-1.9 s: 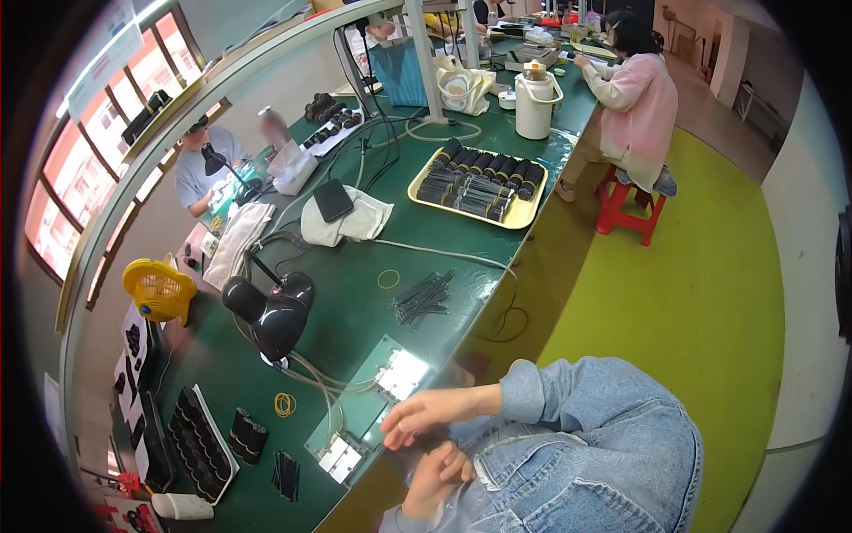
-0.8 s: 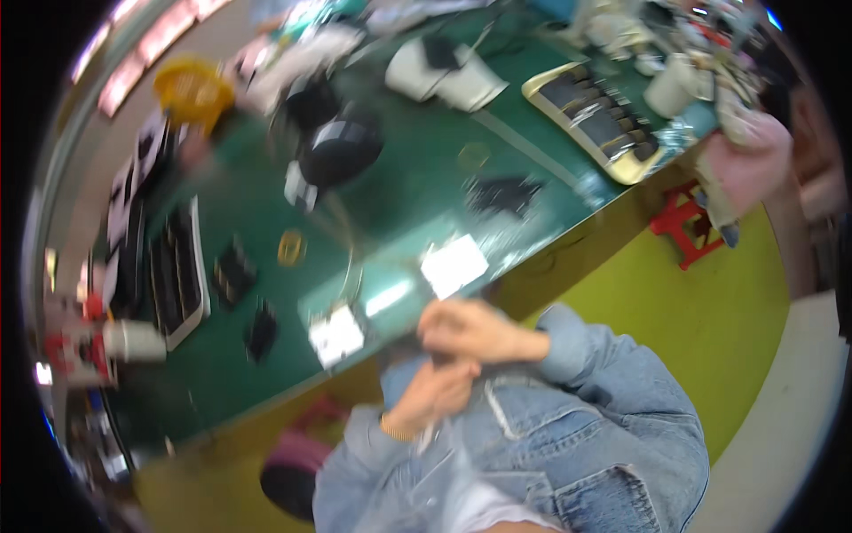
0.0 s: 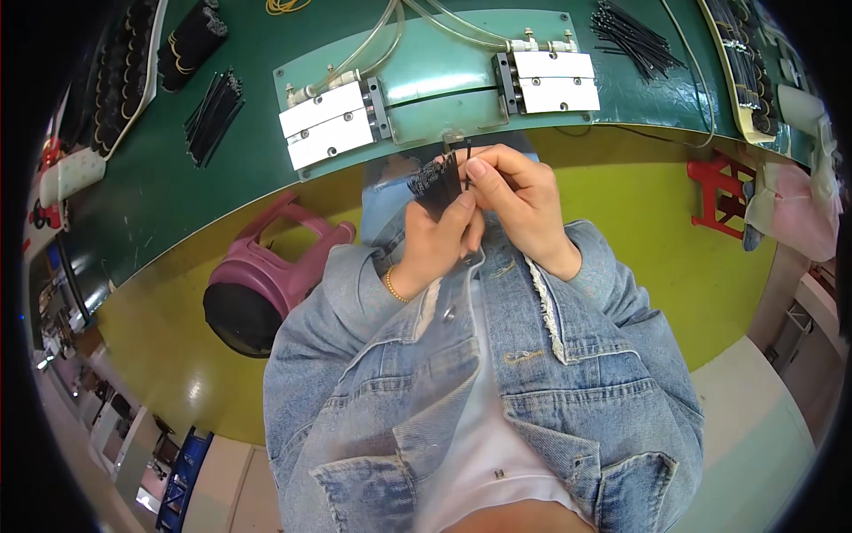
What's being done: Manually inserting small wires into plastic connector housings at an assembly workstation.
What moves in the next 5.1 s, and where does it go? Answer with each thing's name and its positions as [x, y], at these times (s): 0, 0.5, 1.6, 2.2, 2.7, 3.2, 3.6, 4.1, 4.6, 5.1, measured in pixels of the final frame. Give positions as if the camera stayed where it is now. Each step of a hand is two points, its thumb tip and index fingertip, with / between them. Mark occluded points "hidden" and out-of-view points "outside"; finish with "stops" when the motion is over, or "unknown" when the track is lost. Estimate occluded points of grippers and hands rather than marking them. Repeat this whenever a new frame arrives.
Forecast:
bundle of short black wires: [437, 187] [436, 188] [431, 183] [432, 187] [420, 178] [427, 181] stops
small bunch of black wires: [469, 163] hidden [474, 152] [467, 152] [461, 151] [471, 147] [475, 147] [474, 145] [482, 157] [479, 150]
left hand: [468, 191]/[479, 174] [468, 186]/[474, 173] [463, 183]/[474, 164] [467, 186]/[474, 172] [454, 180]/[469, 162] [462, 179]/[475, 163] stops
right hand: [481, 164]/[460, 166] [458, 151]/[447, 177] [468, 153]/[455, 171] [457, 146]/[450, 178] [459, 156]/[445, 180] [462, 151]/[451, 178] [464, 148]/[455, 175] [463, 148]/[449, 174] [466, 161]/[458, 181] [463, 152]/[454, 175]

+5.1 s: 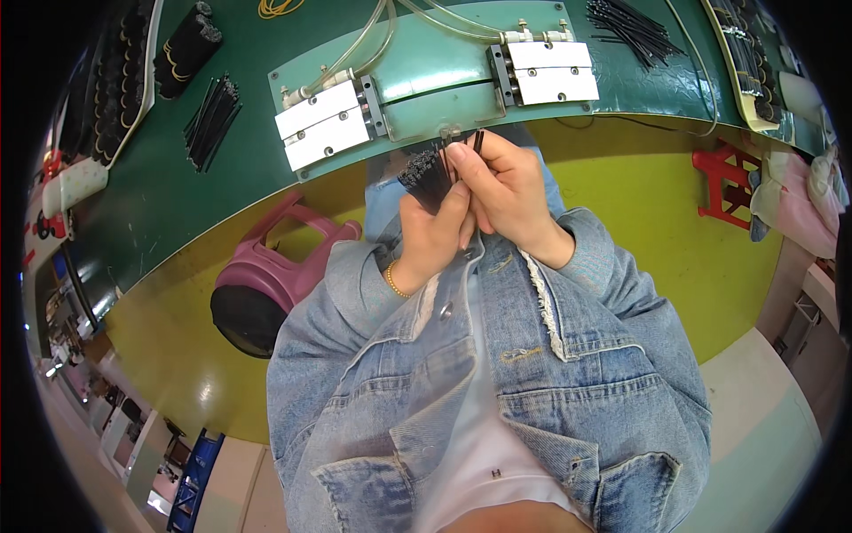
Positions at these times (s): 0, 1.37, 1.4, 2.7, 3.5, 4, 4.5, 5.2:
small bunch of black wires: [477, 145] [487, 152] [484, 152] [487, 146] [491, 162] stops

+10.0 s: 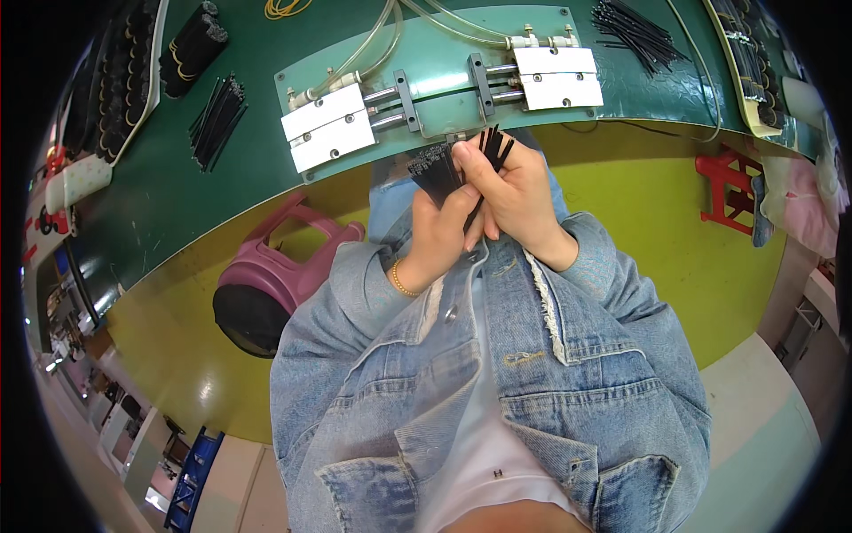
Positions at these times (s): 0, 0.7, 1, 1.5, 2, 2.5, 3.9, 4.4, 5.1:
left hand: [469, 182]/[484, 178] [471, 188]/[493, 186] [468, 185]/[487, 185] [466, 186]/[486, 180] [469, 188]/[491, 186] [470, 187]/[492, 183] [464, 184]/[482, 177] [467, 185]/[488, 171] [468, 185]/[476, 161]

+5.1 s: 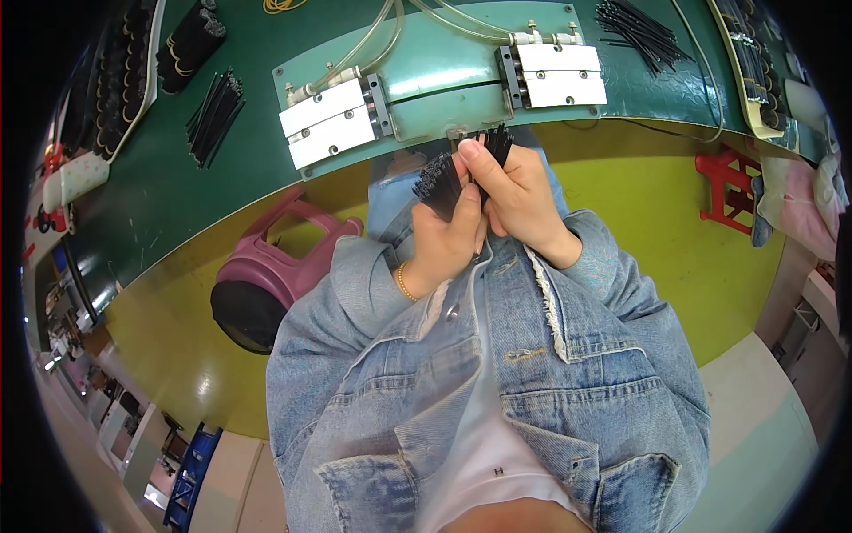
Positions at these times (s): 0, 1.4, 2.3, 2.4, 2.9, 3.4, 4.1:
left hand: [468, 183]/[477, 158] [473, 184]/[489, 178] [471, 175]/[484, 160] stops
right hand: [471, 141]/[457, 179] [467, 165]/[454, 180] [471, 150]/[458, 169] stops

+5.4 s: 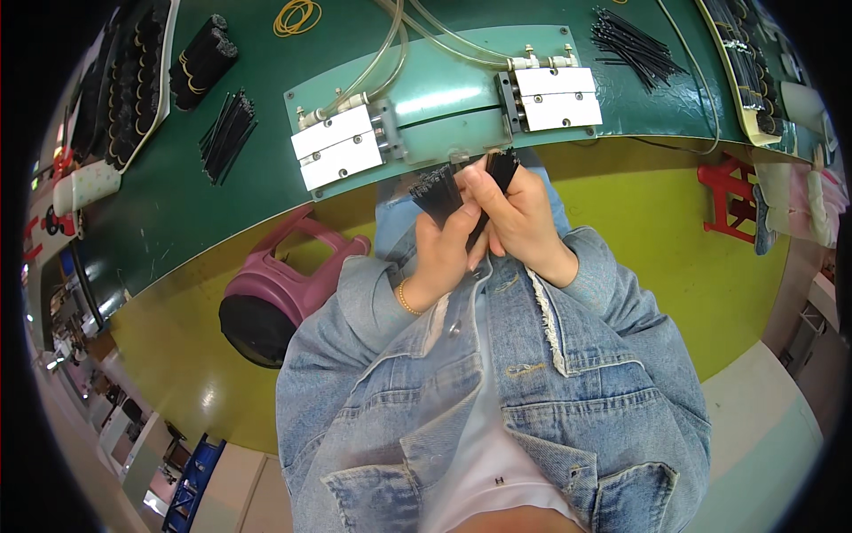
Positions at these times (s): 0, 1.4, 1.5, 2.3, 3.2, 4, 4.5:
bundle of short black wires: [437, 193] [440, 202] [440, 202] [439, 191] [480, 205] [475, 245] [463, 252]
small bunch of black wires: [501, 172] [498, 175] [498, 174] [495, 164] [539, 177] [535, 230] [524, 235]
left hand: [471, 195]/[488, 190] [473, 199]/[486, 187] [473, 198]/[485, 188] [468, 193]/[484, 191] [504, 211]/[519, 182] [507, 252]/[516, 255] [494, 252]/[505, 238]
right hand: [472, 172]/[467, 191] [474, 169]/[463, 195] [473, 169]/[464, 195] [471, 160]/[460, 188] [514, 169]/[499, 190] [515, 223]/[499, 236] [505, 235]/[491, 245]

